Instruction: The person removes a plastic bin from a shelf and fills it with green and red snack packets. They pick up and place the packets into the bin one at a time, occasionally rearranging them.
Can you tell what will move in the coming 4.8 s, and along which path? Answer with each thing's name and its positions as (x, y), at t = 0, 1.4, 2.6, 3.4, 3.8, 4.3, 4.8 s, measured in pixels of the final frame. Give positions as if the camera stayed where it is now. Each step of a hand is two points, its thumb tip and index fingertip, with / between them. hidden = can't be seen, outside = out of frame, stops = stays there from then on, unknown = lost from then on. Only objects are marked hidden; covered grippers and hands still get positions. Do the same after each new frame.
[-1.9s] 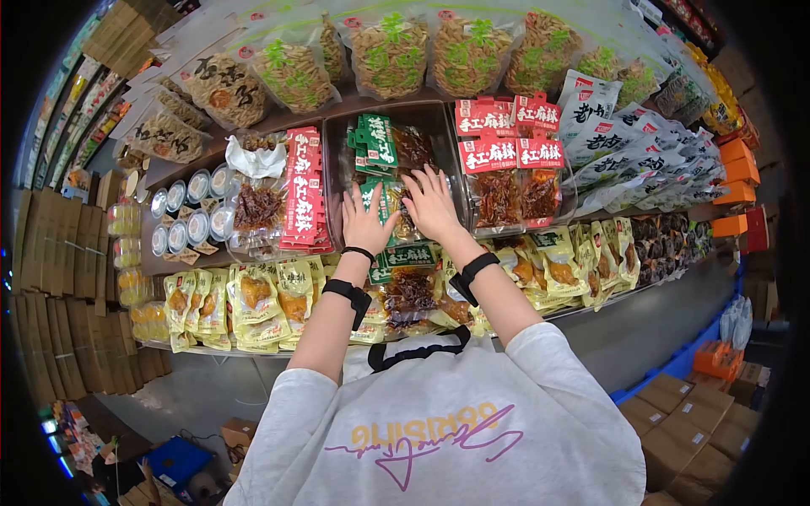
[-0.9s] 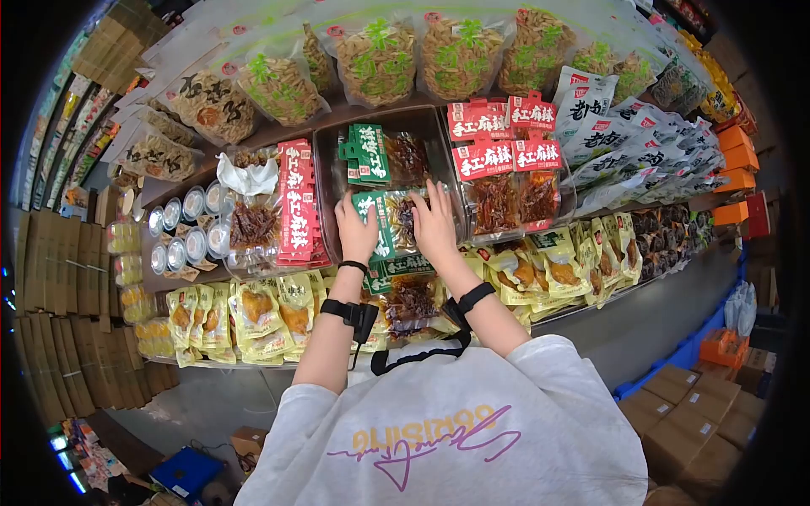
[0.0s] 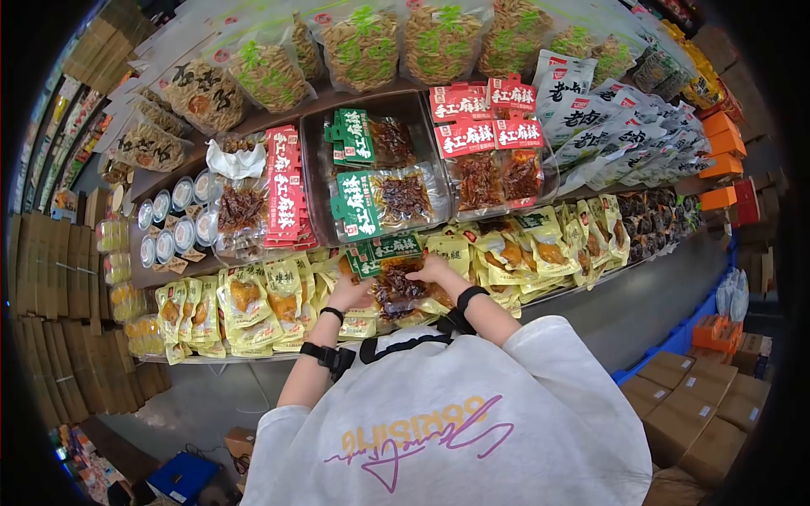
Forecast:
green snack packet bunch: (392, 275) (384, 284) (368, 315) (344, 318) (342, 328) (355, 318) (379, 364)
left hand: (371, 280)/(365, 279) (350, 290)/(366, 271) (323, 338)/(362, 320) (339, 396)/(313, 343) (330, 358)/(316, 337) (344, 360)/(335, 339) (333, 399)/(320, 361)
right hand: (405, 279)/(423, 263) (429, 306)/(413, 272) (406, 306)/(432, 238) (355, 313)/(359, 275) (358, 350)/(345, 295) (394, 350)/(379, 299) (415, 386)/(363, 346)

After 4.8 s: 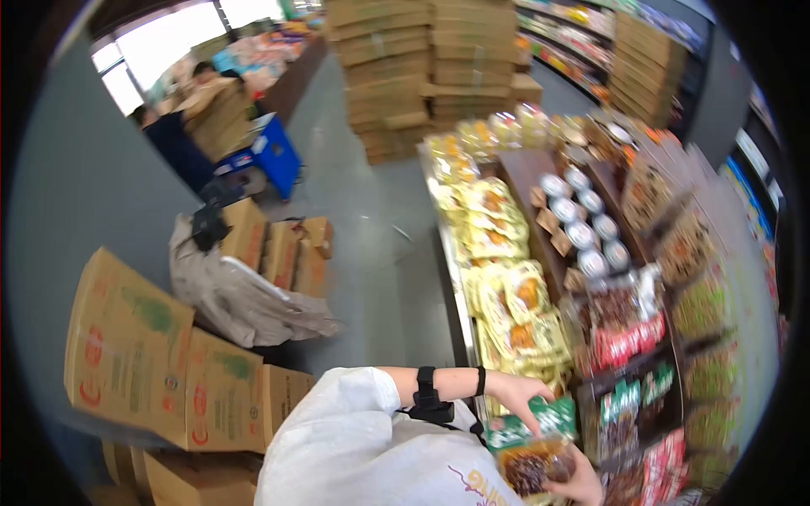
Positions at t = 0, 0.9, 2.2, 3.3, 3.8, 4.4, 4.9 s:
green snack packet bunch: (534, 449) (548, 459) (662, 402) (654, 398) stops
green snack packet: hidden (582, 434) (582, 434) (582, 434) (567, 440) (616, 454) (617, 463)
green snack packet: hidden hidden hidden hidden outside (610, 497) (590, 459)
left hand: (536, 427)/(555, 410) (561, 436)/(567, 426) (660, 381)/(672, 371) (542, 415)/(538, 409) (535, 430)/(533, 419) (567, 440)/(567, 443) (549, 461)/(571, 454)
right hand: (543, 485)/(562, 440) (548, 485)/(568, 471) (650, 414)/(662, 405) outside outside outside (575, 495)/(612, 475)

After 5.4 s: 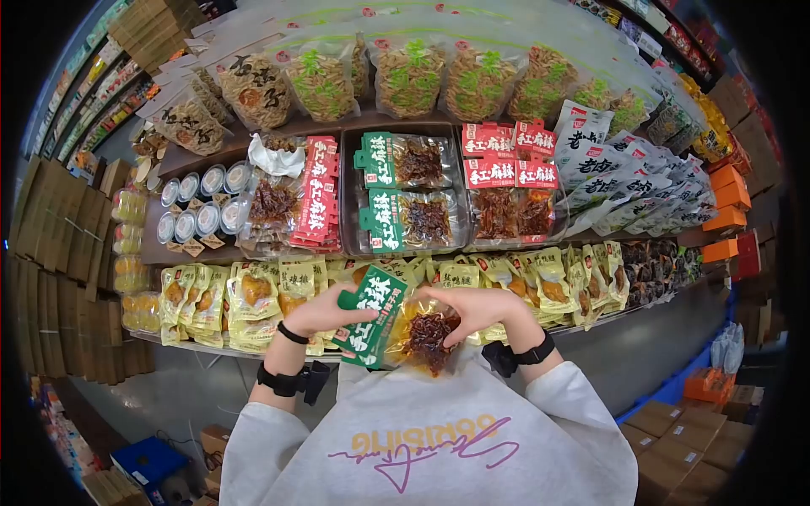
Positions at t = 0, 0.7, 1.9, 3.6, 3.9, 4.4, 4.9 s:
green snack packet: (405, 326) (412, 276) (411, 216) stops
green snack packet: (408, 323) (412, 262) (403, 158) stops
green snack packet: hidden hidden hidden (522, 271) (544, 266) (471, 325) (421, 291)
left hand: (371, 313)/(372, 297) (369, 266)/(368, 262) (397, 253)/(391, 212) (376, 256)/(377, 230) (379, 292)/(375, 269) (443, 343)/(455, 304) (388, 280)/(399, 279)
right hand: (446, 340)/(416, 293) (441, 271)/(462, 227) (428, 179)/(430, 147) (528, 248)/(522, 256) (547, 270)/(543, 272) (486, 282)/(491, 293) (425, 249)/(428, 250)

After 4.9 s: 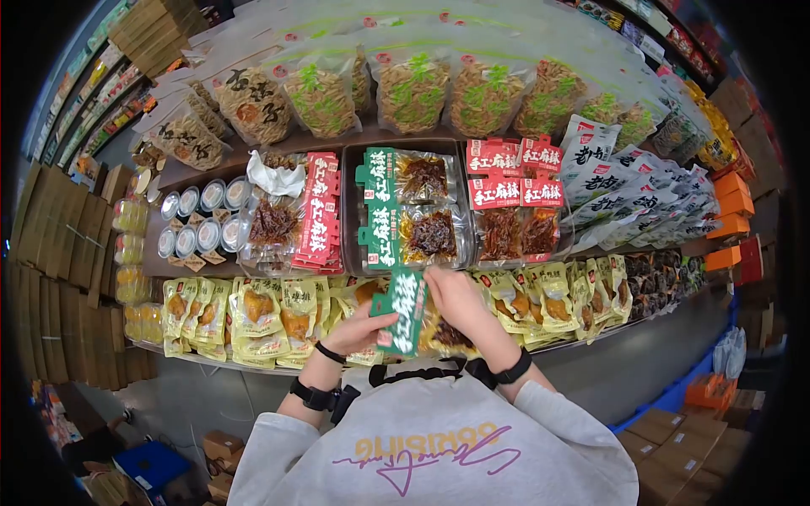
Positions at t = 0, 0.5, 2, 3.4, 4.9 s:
green snack packet: (424, 316) (405, 234) (418, 233) stops
left hand: (391, 308)/(402, 305) (374, 244)/(363, 232) (387, 297)/(426, 300) (487, 371)/(470, 354) (408, 315)/(484, 268)
right hand: (428, 277)/(431, 277) (424, 262)/(420, 221) (442, 308)/(439, 291) (571, 276)/(539, 290) (574, 276)/(556, 256)

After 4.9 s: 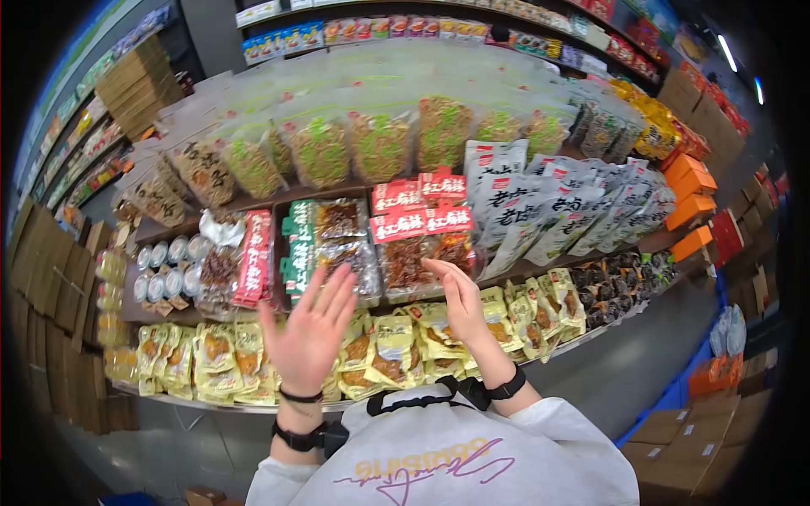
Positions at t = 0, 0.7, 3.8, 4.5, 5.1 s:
red snack packet: (404, 249) (404, 249) (404, 249) (403, 250) (400, 305)
left hand: (259, 298)/(329, 269) (293, 305)/(378, 291) outside/(148, 480) (191, 439)/(186, 420) (331, 349)/(331, 335)
right hand: (443, 275)/(429, 262) (432, 264)/(391, 281) (434, 347)/(433, 332) (407, 234)/(401, 205) (432, 274)/(434, 263)

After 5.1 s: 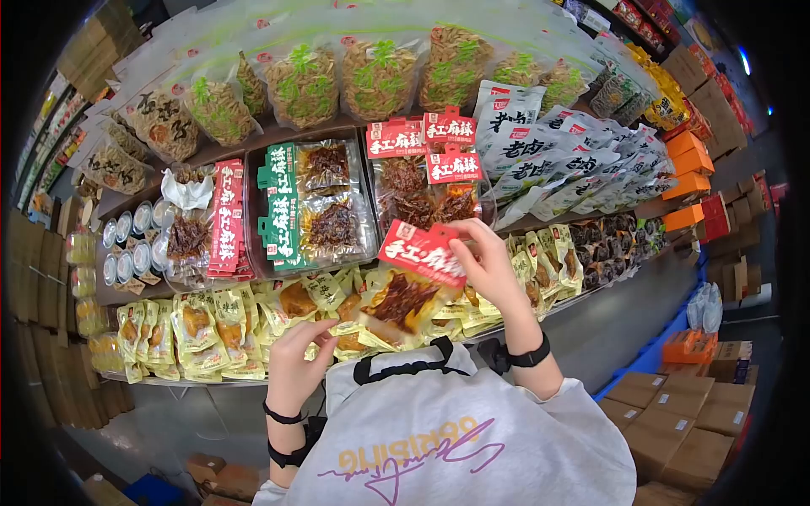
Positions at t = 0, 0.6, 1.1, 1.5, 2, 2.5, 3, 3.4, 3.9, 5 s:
red snack packet: (411, 281) (394, 315) stops
red snack packet: (457, 187) (462, 188) (466, 196) (470, 222) (470, 222) (470, 222) (470, 222) (436, 227) (429, 244) (434, 222)
red snack packet: (400, 162) (400, 162) (400, 162) (407, 163) (424, 174) (432, 245) (372, 314) (342, 321) (338, 326) (350, 306)
red snack packet: hidden hidden hidden hidden hidden hidden (410, 190) (410, 190) (426, 204) (416, 299)
left hand: (332, 340)/(332, 323) (351, 361)/(350, 344) (374, 361)/(374, 343) (355, 359)/(352, 339) (358, 365)/(356, 344) (355, 362)/(351, 339) (351, 340)/(336, 325) (347, 345)/(335, 323) (349, 347)/(336, 326) (362, 339)/(349, 320)
right hand: (453, 245)/(455, 231) (445, 202)/(465, 175) (465, 203)/(462, 172) (437, 180)/(423, 166) (429, 192)/(431, 193) (451, 215)/(448, 208) (403, 271)/(399, 251) (431, 197)/(450, 165) (457, 218)/(463, 212) (451, 238)/(453, 225)

